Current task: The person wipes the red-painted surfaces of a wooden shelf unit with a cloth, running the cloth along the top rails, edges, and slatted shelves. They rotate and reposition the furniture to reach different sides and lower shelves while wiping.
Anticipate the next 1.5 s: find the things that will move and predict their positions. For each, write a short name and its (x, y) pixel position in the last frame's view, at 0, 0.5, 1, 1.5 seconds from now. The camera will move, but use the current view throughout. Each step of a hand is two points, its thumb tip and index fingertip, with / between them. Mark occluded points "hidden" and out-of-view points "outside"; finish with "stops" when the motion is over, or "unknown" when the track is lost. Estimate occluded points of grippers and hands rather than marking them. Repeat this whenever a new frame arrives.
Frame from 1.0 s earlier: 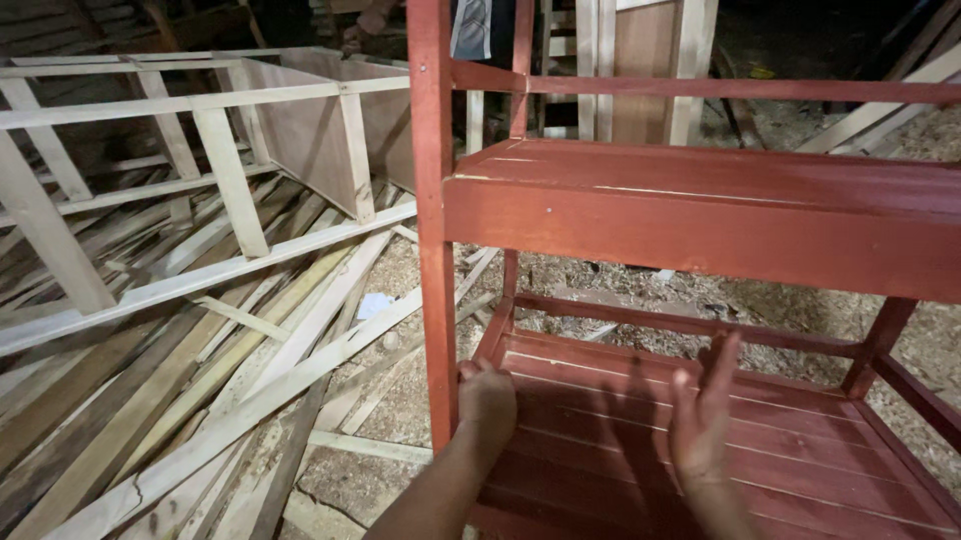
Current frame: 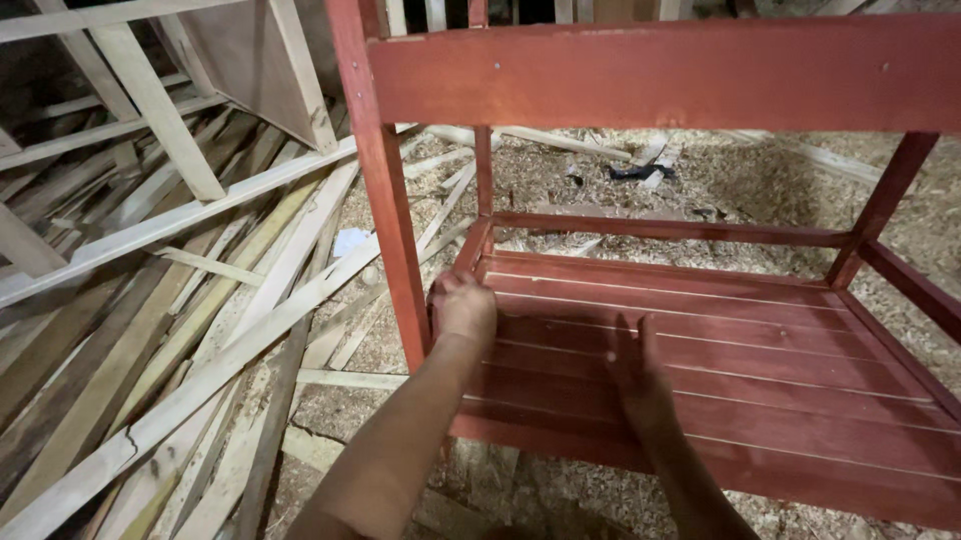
red-stained cloth: (443, 294) (494, 299) (493, 275) (505, 266)
left hand: (479, 304)/(475, 291) (501, 301)/(471, 272) (493, 272)/(480, 255) (500, 265)/(499, 223)
right hand: (606, 343)/(645, 296) (613, 356)/(650, 322) (608, 372)/(641, 338) (605, 371)/(636, 337)

